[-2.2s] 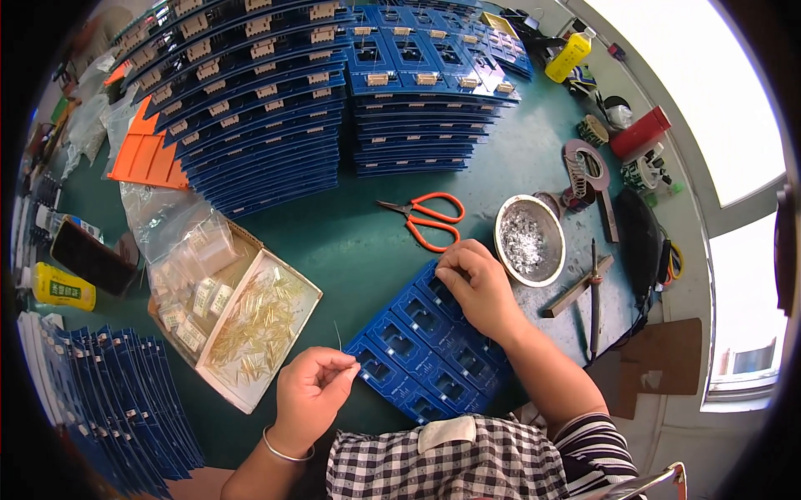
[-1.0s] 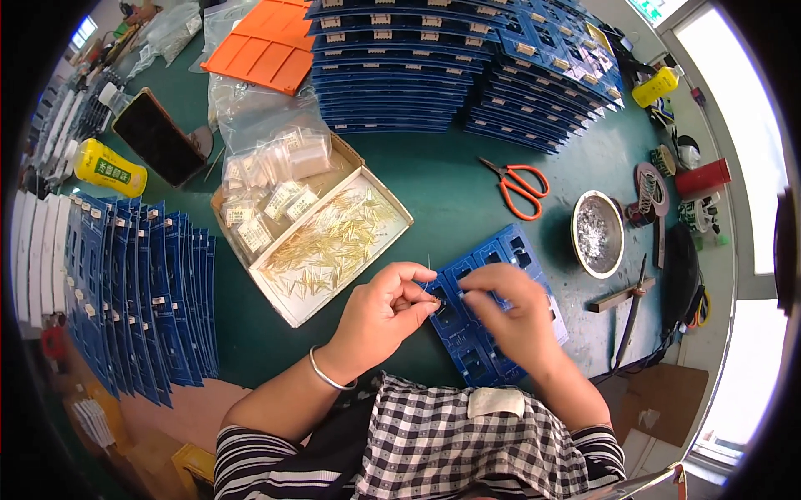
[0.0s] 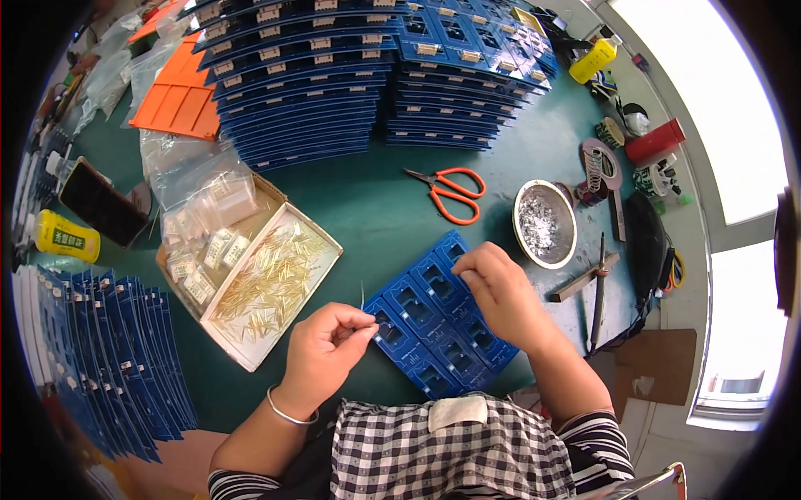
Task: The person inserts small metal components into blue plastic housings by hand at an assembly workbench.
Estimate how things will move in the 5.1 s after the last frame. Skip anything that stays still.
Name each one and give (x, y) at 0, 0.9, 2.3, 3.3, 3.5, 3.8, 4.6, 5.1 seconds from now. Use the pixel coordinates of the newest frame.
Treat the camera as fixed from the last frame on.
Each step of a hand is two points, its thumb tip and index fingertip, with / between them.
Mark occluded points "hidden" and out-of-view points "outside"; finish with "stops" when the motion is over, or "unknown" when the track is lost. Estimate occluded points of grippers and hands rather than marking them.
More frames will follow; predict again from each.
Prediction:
small bunch of thin metal pins: (370, 325) (366, 323) (387, 328) (369, 318) (369, 317) (378, 324) (384, 328) (363, 311)
left hand: (369, 331)/(367, 322) (366, 329)/(364, 320) (387, 339)/(383, 317) (370, 327)/(367, 315) (370, 325)/(367, 313) (378, 332)/(374, 311) (385, 336)/(386, 304) (362, 324)/(362, 297)
right hand: (468, 276)/(459, 269) (459, 296)/(448, 271) (405, 337)/(404, 326) (415, 340)/(393, 322) (410, 348)/(389, 329) (413, 357)/(405, 347) (396, 336)/(396, 322) (409, 319)/(413, 315)

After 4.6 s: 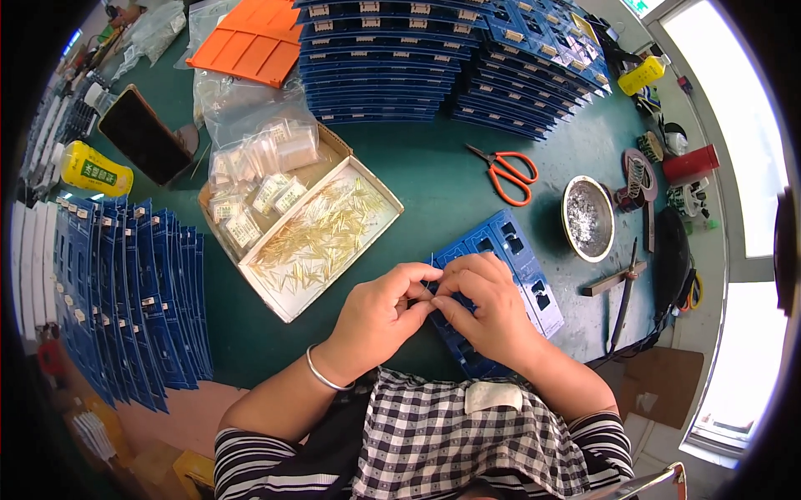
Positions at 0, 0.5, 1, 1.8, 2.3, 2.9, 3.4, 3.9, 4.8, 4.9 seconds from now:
small bunch of thin metal pins: (429, 295) (411, 276) (413, 278) (409, 287) (410, 287) (411, 290) (416, 292) (423, 287) (435, 308) (434, 305)
left hand: (428, 304)/(435, 271) (408, 288)/(414, 261) (410, 286)/(415, 263) (407, 295)/(413, 279) (406, 295)/(411, 281) (408, 299)/(413, 282) (412, 301)/(420, 281) (422, 292)/(426, 279) (433, 315)/(437, 295) (431, 314)/(435, 295)
right hand: (440, 305)/(443, 291) (454, 290)/(458, 286) (451, 290)/(457, 285) (498, 258)/(504, 256) (497, 259)/(504, 257) (496, 258)/(503, 255) (479, 299)/(498, 249) (481, 297)/(499, 250) (449, 315)/(451, 308) (453, 313)/(455, 306)

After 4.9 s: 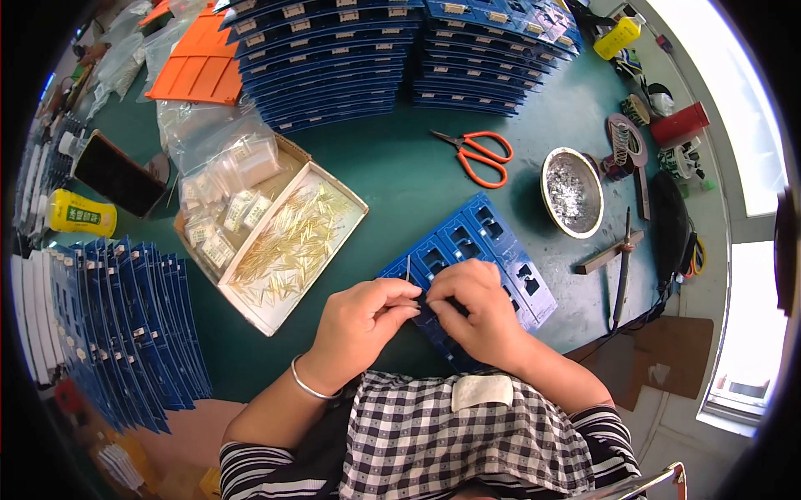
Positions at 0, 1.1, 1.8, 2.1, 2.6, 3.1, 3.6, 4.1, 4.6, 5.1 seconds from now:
small bunch of thin metal pins: (413, 302) (397, 294) (437, 315) (435, 308) (444, 320) hidden hidden hidden hidden hidden
small bunch of thin metal pins: hidden hidden hidden hidden hidden hidden hidden (243, 242) (240, 244) (307, 282)
left hand: (412, 311)/(413, 292) (395, 298)/(394, 291) (431, 326)/(432, 320) (432, 318)/(434, 311) (432, 321)/(442, 314) (270, 258)/(274, 234) (259, 249)/(260, 242) (239, 247)/(236, 234) (235, 248)/(231, 236) (296, 274)/(293, 259)
right hand: (435, 308)/(435, 301) (464, 286)/(463, 279) (451, 321)/(449, 306) (443, 318)/(441, 309) (463, 309)/(465, 311) (541, 257)/(542, 256) (484, 269)/(481, 262) (503, 241)/(505, 238) (499, 247)/(497, 241) (502, 265)/(503, 235)

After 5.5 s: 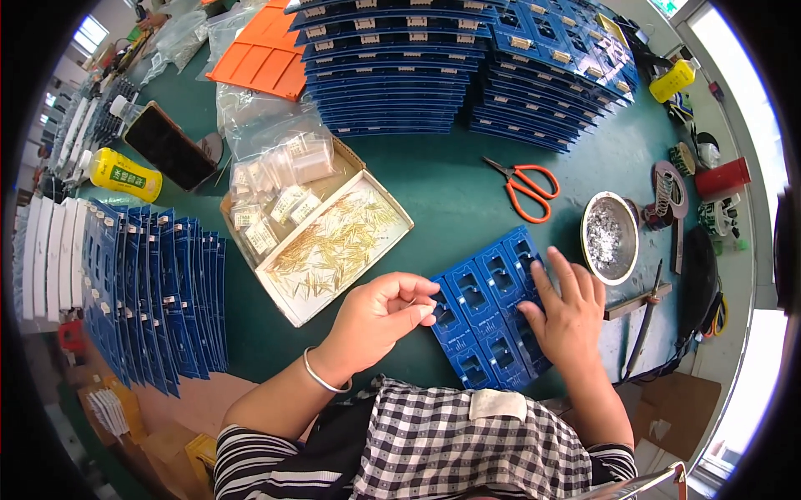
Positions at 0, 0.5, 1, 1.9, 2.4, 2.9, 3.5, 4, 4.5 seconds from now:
small bunch of thin metal pins: (431, 305) (451, 309) (433, 309) (429, 301) (459, 297) (461, 282) (478, 293) (454, 294) (443, 291)
left hand: (426, 311)/(432, 291) (442, 317)/(446, 273) (429, 310)/(432, 298) (424, 303)/(425, 295) (455, 300)/(459, 287) (454, 280)/(455, 275) (476, 295)/(474, 287) (448, 294)/(446, 289) (442, 298)/(439, 288)
right hand: (523, 306)/(539, 264) (466, 319)/(466, 307) (535, 286)/(539, 285) (535, 262)/(539, 260) (532, 259)/(535, 258) (535, 271)/(535, 257) (486, 306)/(487, 300) (558, 310)/(562, 310) (557, 319)/(561, 318)

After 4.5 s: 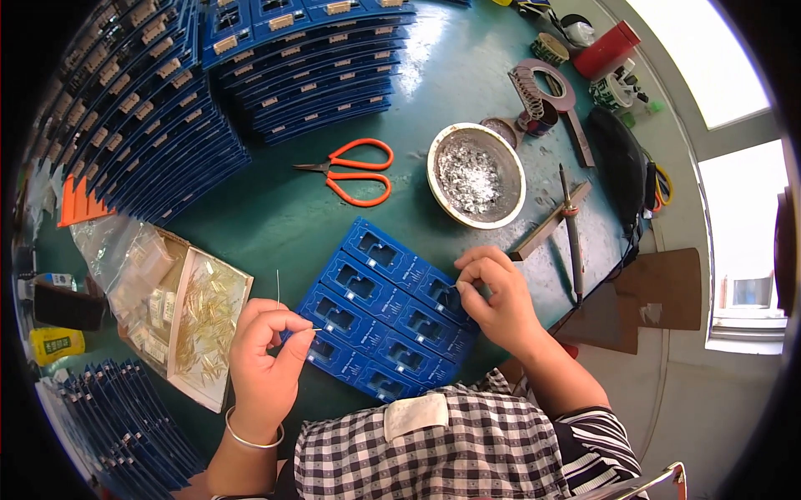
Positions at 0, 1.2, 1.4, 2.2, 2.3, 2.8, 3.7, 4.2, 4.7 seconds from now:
small bunch of thin metal pins: (308, 327) (320, 332) (340, 336) (354, 371) (357, 376) hidden hidden hidden hidden
left hand: (311, 334)/(302, 327) (320, 335)/(313, 329) (336, 340)/(329, 332) (359, 380)/(357, 376) (360, 382)/(358, 378) (189, 359)/(179, 343) (190, 341)/(184, 326) (203, 323)/(200, 314) (198, 322)/(201, 299)
right hand: (461, 286)/(464, 283) (452, 301)/(451, 293) (462, 305)/(458, 281) (366, 378)/(345, 369) (369, 377)/(355, 372) (397, 235)/(398, 230) (401, 255)/(390, 220) (402, 266)/(395, 216) (421, 286)/(410, 250)

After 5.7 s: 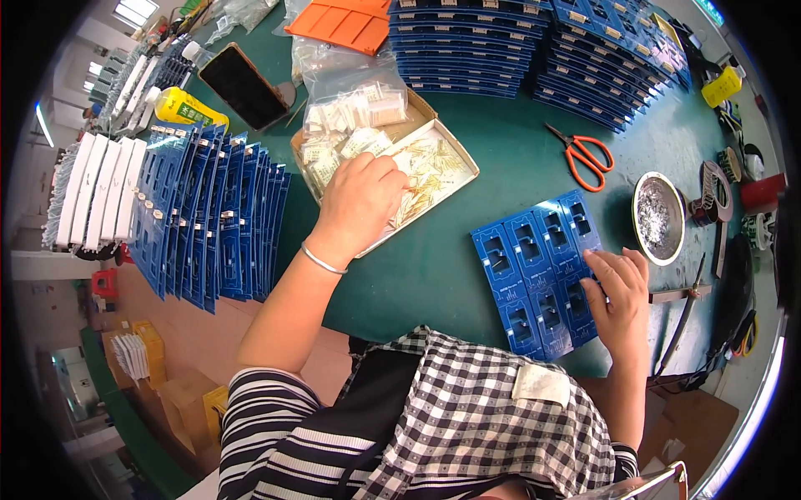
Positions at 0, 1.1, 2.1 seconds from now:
small bunch of thin metal pins: (408, 187) (486, 317) (483, 322)
left hand: (395, 193)/(401, 185) (482, 321)/(481, 319) (480, 323)/(486, 320)

